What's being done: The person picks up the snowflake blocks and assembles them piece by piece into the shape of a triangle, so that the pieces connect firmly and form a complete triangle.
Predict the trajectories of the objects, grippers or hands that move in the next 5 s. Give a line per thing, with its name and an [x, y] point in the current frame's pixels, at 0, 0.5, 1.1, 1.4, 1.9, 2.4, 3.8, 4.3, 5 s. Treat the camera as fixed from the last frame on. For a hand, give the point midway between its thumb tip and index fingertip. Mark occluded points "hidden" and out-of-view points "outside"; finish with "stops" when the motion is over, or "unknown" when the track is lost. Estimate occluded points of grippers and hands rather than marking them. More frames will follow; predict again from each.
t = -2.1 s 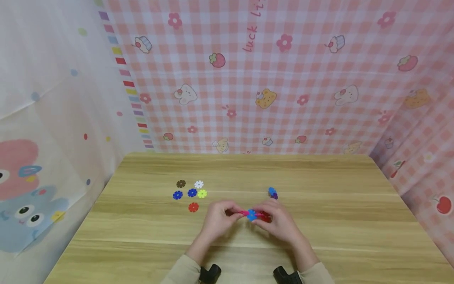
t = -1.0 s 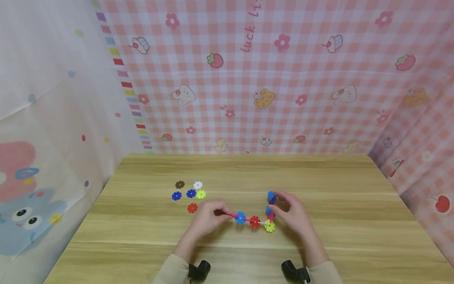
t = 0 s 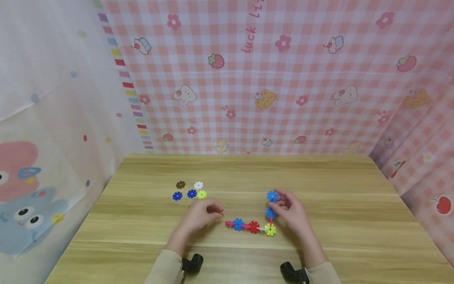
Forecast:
red snowflake block: [193, 208] [193, 208] [194, 208] [193, 208] [191, 206] [215, 202] [264, 195] [264, 194] [268, 197]
left hand: [221, 210] [197, 201] [195, 205] [195, 206] [194, 203] [213, 199] [260, 192] [260, 192] [256, 195]

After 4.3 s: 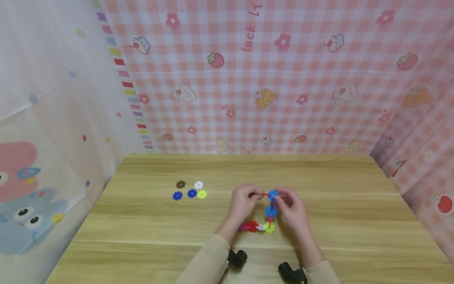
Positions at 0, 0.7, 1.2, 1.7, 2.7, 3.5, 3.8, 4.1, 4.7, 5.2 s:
dark blue snowflake block: [177, 196] [177, 196] [177, 196] [177, 196] [177, 196] [178, 197] [183, 198] [182, 198] [183, 199] [188, 197]
left hand: [261, 192] [256, 195] [220, 192] [188, 191] [180, 192] [180, 193] [182, 195] [185, 195] [185, 196] [190, 194]
right hand: [271, 191] [266, 196] stops

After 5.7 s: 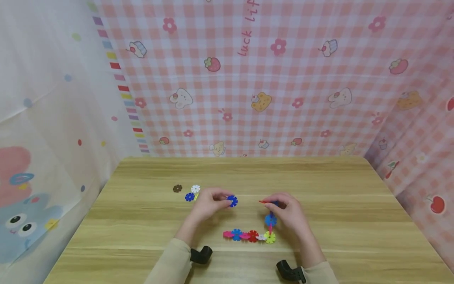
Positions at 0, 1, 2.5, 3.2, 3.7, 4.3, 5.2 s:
dark blue snowflake block: [232, 201] [255, 200] stops
left hand: [231, 197] [252, 197] [246, 195] [203, 188] [192, 191] [201, 195] [201, 193]

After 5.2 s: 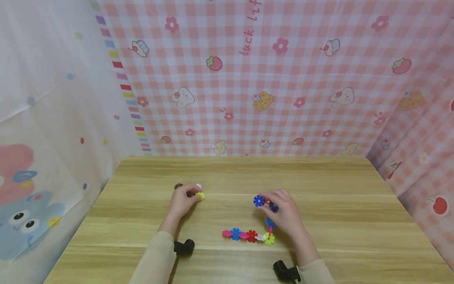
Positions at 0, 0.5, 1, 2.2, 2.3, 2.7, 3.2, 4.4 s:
yellow snowflake block: [201, 196] [225, 196] [249, 198] [253, 200] [254, 200] stops
left hand: [202, 192] [223, 193] [245, 195] [249, 197] [249, 197] [248, 197] [224, 191] [183, 183]

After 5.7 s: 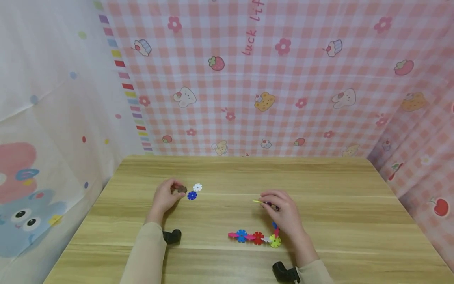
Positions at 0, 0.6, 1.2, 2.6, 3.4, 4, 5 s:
brown snowflake block: [182, 189] [185, 187] [230, 191] [254, 199] [255, 202] stops
left hand: [184, 187] [185, 182] [228, 189] [249, 197] [245, 194] [207, 182] [199, 185]

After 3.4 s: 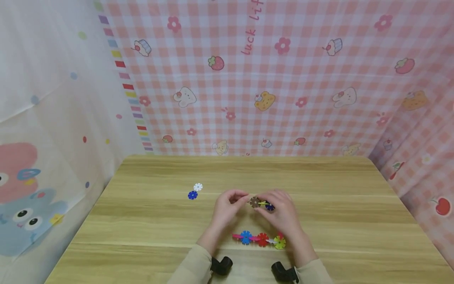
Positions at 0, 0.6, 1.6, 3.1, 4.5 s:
white snowflake block: [198, 187] hidden [198, 187] [198, 190] [245, 200]
left hand: [245, 194] [207, 182] [199, 184] [199, 186] [242, 196]

